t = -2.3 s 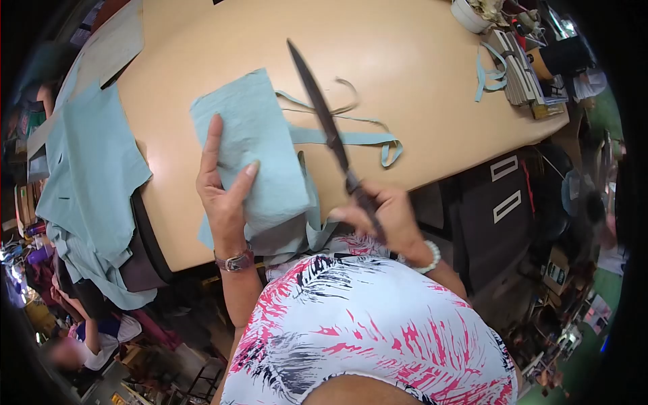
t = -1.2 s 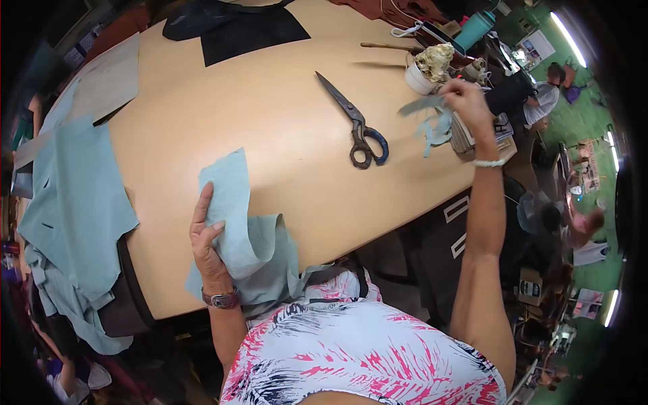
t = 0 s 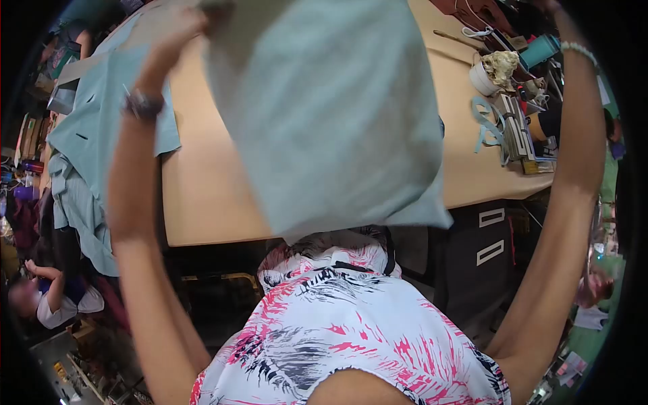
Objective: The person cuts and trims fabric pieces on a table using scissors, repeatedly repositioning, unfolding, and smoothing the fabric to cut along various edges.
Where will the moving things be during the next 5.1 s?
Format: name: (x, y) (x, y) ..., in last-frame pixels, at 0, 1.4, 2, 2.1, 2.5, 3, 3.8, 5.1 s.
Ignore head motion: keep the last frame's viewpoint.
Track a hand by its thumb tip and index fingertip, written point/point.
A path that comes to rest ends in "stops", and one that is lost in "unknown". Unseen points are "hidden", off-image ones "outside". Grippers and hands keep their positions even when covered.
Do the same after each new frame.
large black tailor scissors: hidden (418, 97) (427, 198) (425, 215) (407, 219) (408, 206) stops
light blue fabric panel with curved cutout: (329, 116) (238, 139) (252, 135) (254, 135) (255, 144) stops
left hand: (212, 20)/(213, 14) (251, 114)/(254, 86) (377, 133)/(384, 122) (380, 134)/(386, 124) (389, 159)/(394, 149) (390, 162)/(394, 152) (393, 166)/(398, 154) (392, 171)/(399, 160)

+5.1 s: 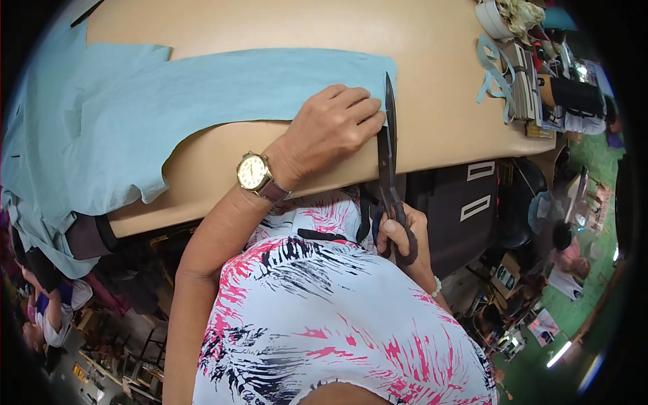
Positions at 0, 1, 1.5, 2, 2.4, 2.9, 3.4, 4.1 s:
large black tailor scissors: (388, 170) (389, 174) (390, 150) (391, 151) (449, 52) (434, 23) stops
light blue fabric panel with curved cutout: (177, 106) (175, 108) (170, 109) (168, 105) (173, 107) (149, 114) (149, 114) (55, 169)
left hand: (368, 123)/(380, 108) (371, 130)/(384, 113) (367, 128)/(384, 116) (368, 128)/(386, 120) (346, 131)/(354, 116) (87, 168)/(72, 163) (78, 177)/(65, 182) unknown
right hand: (378, 224)/(385, 227) (375, 221)/(383, 229) (374, 198)/(377, 207) (370, 199)/(378, 210) (431, 89)/(450, 107) (394, 76)/(403, 64) (500, 50)/(503, 46) (283, 116)/(290, 105)

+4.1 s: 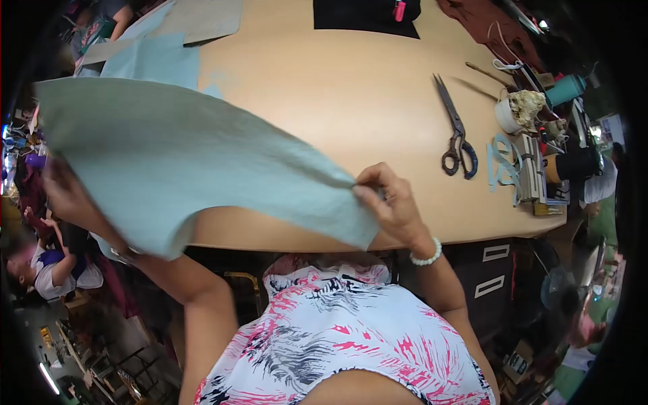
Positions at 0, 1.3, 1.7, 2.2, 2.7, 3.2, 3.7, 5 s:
large black tailor scissors: (458, 129) (459, 127) (458, 152) (417, 265) (405, 266) (405, 258) stops
light blue fabric panel with curved cutout: (187, 157) (304, 61) (304, 68) (319, 73) (321, 78) (322, 81) (327, 84) hidden
left hand: (78, 138)/(63, 142) (362, 166)/(369, 126) (368, 227)/(377, 208) (378, 222)/(394, 210) (389, 230)/(400, 219) stops
right hand: (359, 189)/(364, 183) (453, 160)/(463, 153) (452, 178)/(460, 178) (400, 307)/(410, 308) (391, 311)/(401, 312) stops

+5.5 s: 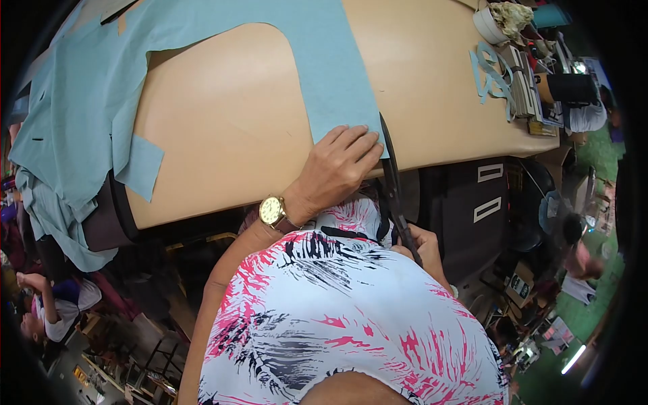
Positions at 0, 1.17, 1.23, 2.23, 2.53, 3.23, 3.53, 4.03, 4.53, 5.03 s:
large black tailor scissors: (394, 192) (391, 171) (391, 172) (389, 162) (389, 164) (391, 168) (390, 155) (389, 147) (388, 150) (399, 162)
thin light blue fabric sliver: hidden hidden hidden hidden hidden (406, 132) (406, 132) (406, 132) (406, 132) (415, 110)
right hand: (386, 249)/(401, 250) (389, 227)/(398, 230) (389, 227)/(398, 231) (393, 207)/(394, 223) (388, 215)/(389, 220) (385, 222)/(390, 227) (392, 206)/(393, 221) (388, 198)/(387, 207) (386, 200)/(383, 207) (406, 214)/(399, 221)

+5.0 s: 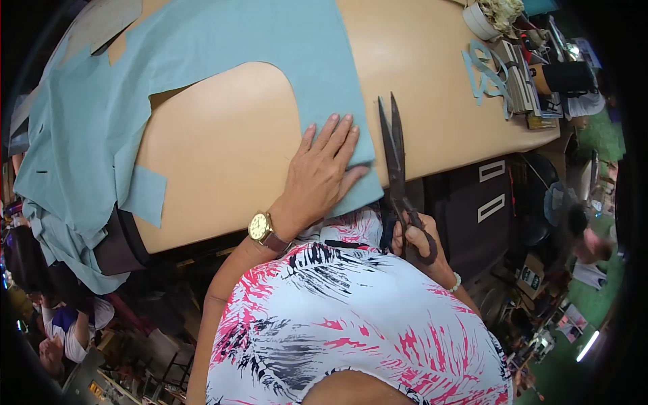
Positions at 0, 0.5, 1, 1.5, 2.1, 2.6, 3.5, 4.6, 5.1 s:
large black tailor scissors: (396, 177) (436, 146) (473, 117) (389, 181) (388, 169) (387, 170) (388, 175) (388, 165) (391, 165)
light blue fabric panel with curved cutout: (251, 28) (248, 21) (238, 17) (252, 23) (253, 36) (252, 39) (263, 36) (274, 40) (262, 46)
thin light blue fabric sliver: (405, 126) (410, 109) (465, 60) stops
left hand: (358, 168)/(357, 128) (333, 133)/(330, 113) (346, 147)/(346, 120) (355, 163)/(369, 131) (361, 188)/(373, 163) (359, 194)/(371, 170) (358, 195)/(374, 171) (352, 207)/(373, 186) (365, 137)/(373, 102)
right hand: (405, 228)/(400, 234) (442, 182)/(439, 195) (477, 138)/(471, 154) (394, 243)/(399, 242) (394, 224)/(390, 229) (391, 221)/(389, 228) (384, 223)/(387, 229) (382, 209)/(375, 211) (375, 217)/(378, 221)

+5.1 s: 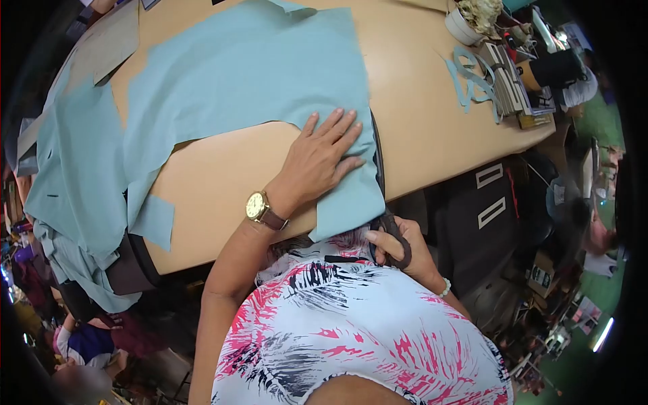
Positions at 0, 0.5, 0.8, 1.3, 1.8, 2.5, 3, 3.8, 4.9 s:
large black tailor scissors: (381, 182) (383, 187) (383, 180) (389, 189) (391, 187) (391, 189) (391, 192) (370, 169) (375, 206)
light blue fabric panel with curved cutout: (253, 79) (258, 89) (259, 94) (264, 95) (264, 102) (274, 108) (274, 128) (231, 114) (224, 115)
left hand: (356, 158)/(360, 124) (355, 161)/(372, 134) (354, 173)/(368, 147) (360, 176)/(372, 153) (358, 183)/(371, 162) (363, 183)/(372, 168) (372, 172)/(370, 158) (208, 106)/(187, 85) (328, 163)/(330, 133)
right hand: (368, 233)/(372, 237) (387, 237)/(386, 246) (387, 227)/(383, 238) (397, 241)/(393, 248) (405, 234)/(394, 244) (397, 238)/(392, 243) (395, 233)/(393, 244) (397, 203)/(387, 226) (399, 256)/(403, 263)

